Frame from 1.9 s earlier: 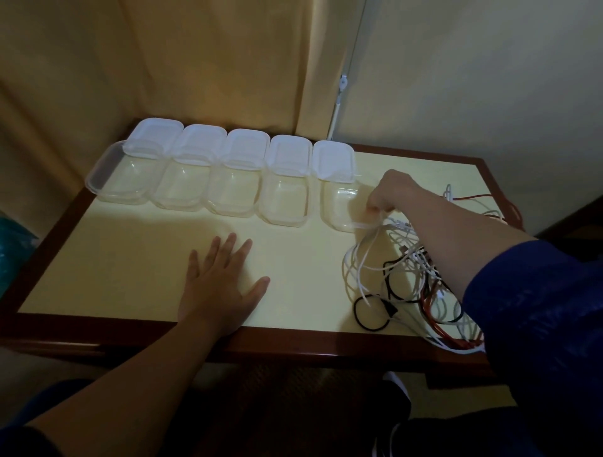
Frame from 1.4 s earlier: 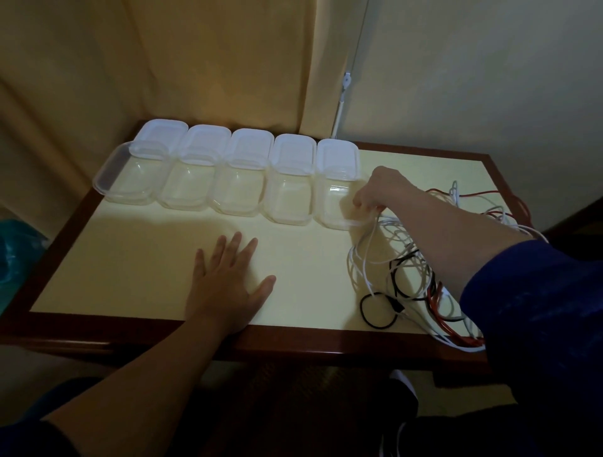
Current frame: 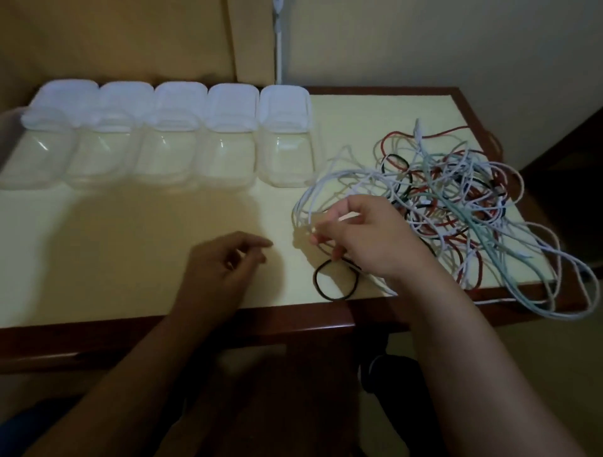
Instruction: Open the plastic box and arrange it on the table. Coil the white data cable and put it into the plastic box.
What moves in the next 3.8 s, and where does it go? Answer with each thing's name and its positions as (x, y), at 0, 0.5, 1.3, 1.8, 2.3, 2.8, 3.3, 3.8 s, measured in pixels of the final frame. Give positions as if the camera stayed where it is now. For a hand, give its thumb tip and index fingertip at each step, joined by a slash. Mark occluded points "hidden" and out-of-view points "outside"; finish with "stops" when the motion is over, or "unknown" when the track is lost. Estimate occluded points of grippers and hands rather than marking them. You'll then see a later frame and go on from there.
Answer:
white data cable: (314, 224) (307, 238) (323, 219) (259, 238) (278, 214) (255, 204) (247, 262) (215, 187)
left hand: (259, 249)/(271, 244) (306, 243)/(305, 250) (290, 242)/(305, 241) (257, 206)/(242, 161) (246, 211)/(243, 238) (261, 234)/(258, 203) (284, 248)/(267, 274) (147, 173)/(147, 196)
right hand: (317, 231)/(323, 234) (318, 238)/(324, 240) (313, 204)/(304, 204) (292, 232)/(270, 232) (298, 237)/(289, 246) (306, 227)/(303, 250) (281, 234)/(283, 244) (339, 210)/(353, 235)

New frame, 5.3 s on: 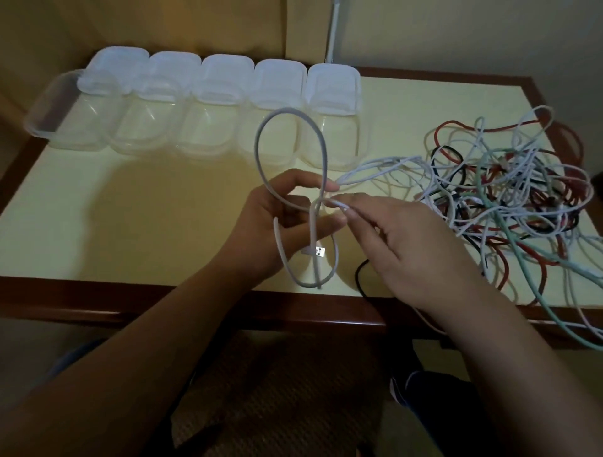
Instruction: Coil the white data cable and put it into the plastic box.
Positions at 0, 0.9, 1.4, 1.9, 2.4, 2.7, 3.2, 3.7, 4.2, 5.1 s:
white data cable: (303, 198) (283, 178) (288, 187) (237, 166) (289, 191) (243, 167) (230, 174) (248, 191) (244, 181) (289, 230)
left hand: (337, 217)/(335, 200) (301, 175)/(302, 200) (320, 184)/(328, 215) (246, 148)/(275, 169) (337, 185)/(334, 209) (258, 143)/(265, 164) (231, 129)/(254, 170) (228, 235)/(230, 227) (178, 285)/(193, 227) (309, 241)/(295, 268)
right hand: (353, 210)/(332, 213) (390, 179)/(385, 191) (319, 217)/(322, 211) (371, 188)/(372, 199) (330, 212)/(330, 207) (347, 200)/(351, 218) (339, 204)/(332, 226) (340, 191)/(343, 206) (339, 178)/(354, 216) (324, 187)/(312, 213)

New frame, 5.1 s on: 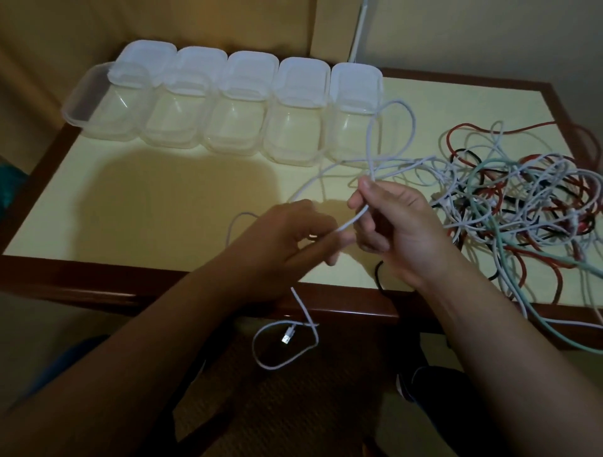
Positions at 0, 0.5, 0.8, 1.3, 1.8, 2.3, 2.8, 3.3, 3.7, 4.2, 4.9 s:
white data cable: (325, 221) (297, 200) (288, 202) (286, 262) (298, 244) (300, 271) (289, 260) (292, 240) (277, 265) (282, 215) (291, 230)
left hand: (345, 233)/(328, 259) (284, 191)/(271, 213) (278, 168)/(265, 216) (247, 139)/(250, 172) (322, 188)/(345, 211) (325, 211)/(294, 257) (303, 216)/(268, 255) (305, 229)/(319, 268) (265, 155)/(292, 150) (294, 181)/(312, 170) (310, 202)/(322, 227)
right hand: (359, 182)/(348, 206) (336, 192)/(322, 186) (340, 155)/(326, 157) (299, 236)/(303, 256) (328, 221)/(328, 218) (322, 215)/(358, 229) (318, 188)/(323, 214) (315, 177)/(362, 205) (287, 213)/(304, 260) (313, 227)/(318, 259) (310, 196)/(309, 198)

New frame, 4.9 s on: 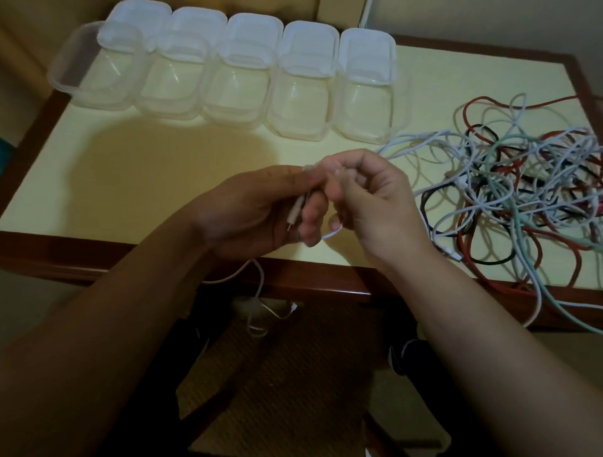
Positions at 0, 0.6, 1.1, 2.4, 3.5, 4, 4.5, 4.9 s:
white data cable: (301, 205) (282, 178) (314, 238) (287, 185) (278, 183) (299, 208) (301, 199) (288, 184)
left hand: (323, 176)/(337, 202) (293, 156)/(315, 162) (338, 207)/(315, 279) (295, 161)/(313, 192) (282, 134)/(307, 175) (317, 176)/(320, 222) (301, 152)/(318, 169) (286, 146)/(307, 180)
right hand: (322, 170)/(320, 172) (302, 216)/(301, 238) (358, 160)/(362, 159) (314, 195)/(310, 221) (302, 202)/(295, 219) (326, 180)/(319, 184) (312, 209)/(315, 241) (305, 219)/(295, 251)

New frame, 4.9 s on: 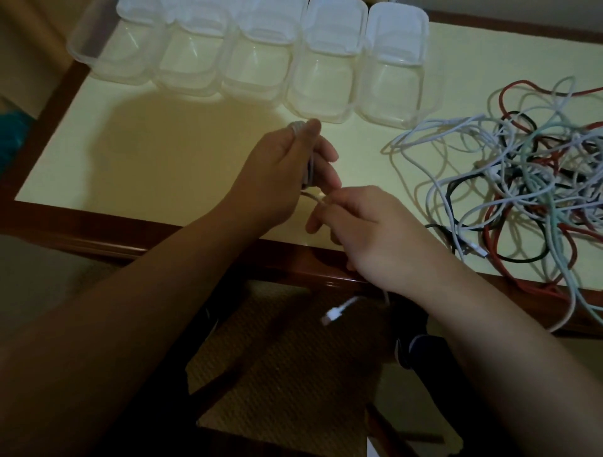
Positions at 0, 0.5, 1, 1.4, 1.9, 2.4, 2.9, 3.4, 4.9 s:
white data cable: (307, 165) (331, 181) (333, 183) (343, 179) (329, 172) (290, 145) (234, 117) (255, 127) (222, 111)
left hand: (307, 124)/(327, 162) (353, 143)/(326, 204) (345, 128)/(295, 173) (340, 109)/(307, 175) (310, 92)/(314, 174) (272, 97)/(270, 139) (203, 75)/(207, 109) (229, 83)/(228, 120) (190, 69)/(199, 99)
right hand: (323, 202)/(311, 235) (355, 155)/(364, 177) (350, 149)/(329, 188) (352, 143)/(339, 178) (337, 129)/(322, 165) (313, 125)/(315, 150) (327, 206)/(320, 209) (270, 224)/(263, 224) (316, 272)/(328, 224)

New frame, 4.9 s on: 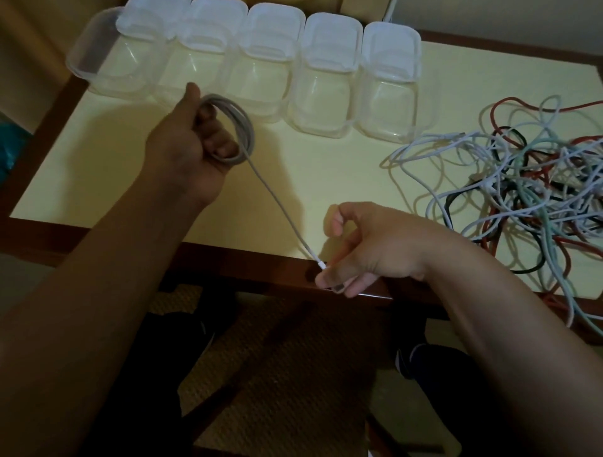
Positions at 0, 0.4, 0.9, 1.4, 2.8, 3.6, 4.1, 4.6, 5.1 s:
white data cable: (228, 130) (294, 170) (331, 205) (356, 192) (335, 215) (331, 226) (310, 243) (322, 228) (317, 231)
left hand: (195, 88)/(204, 118) (285, 121)/(277, 154) (327, 158)/(330, 180) (361, 222)/(363, 231) (312, 200)/(334, 207) (341, 196)/(339, 182) (323, 175)/(308, 167) (318, 214)/(317, 194) (307, 213)/(311, 208)
right hand: (322, 288)/(333, 239) (330, 164)/(327, 177) (340, 157)/(351, 202) (373, 154)/(375, 192) (346, 168)/(350, 197) (348, 178)/(326, 209) (310, 199)/(317, 239) (322, 196)/(331, 223) (335, 217)/(343, 224)

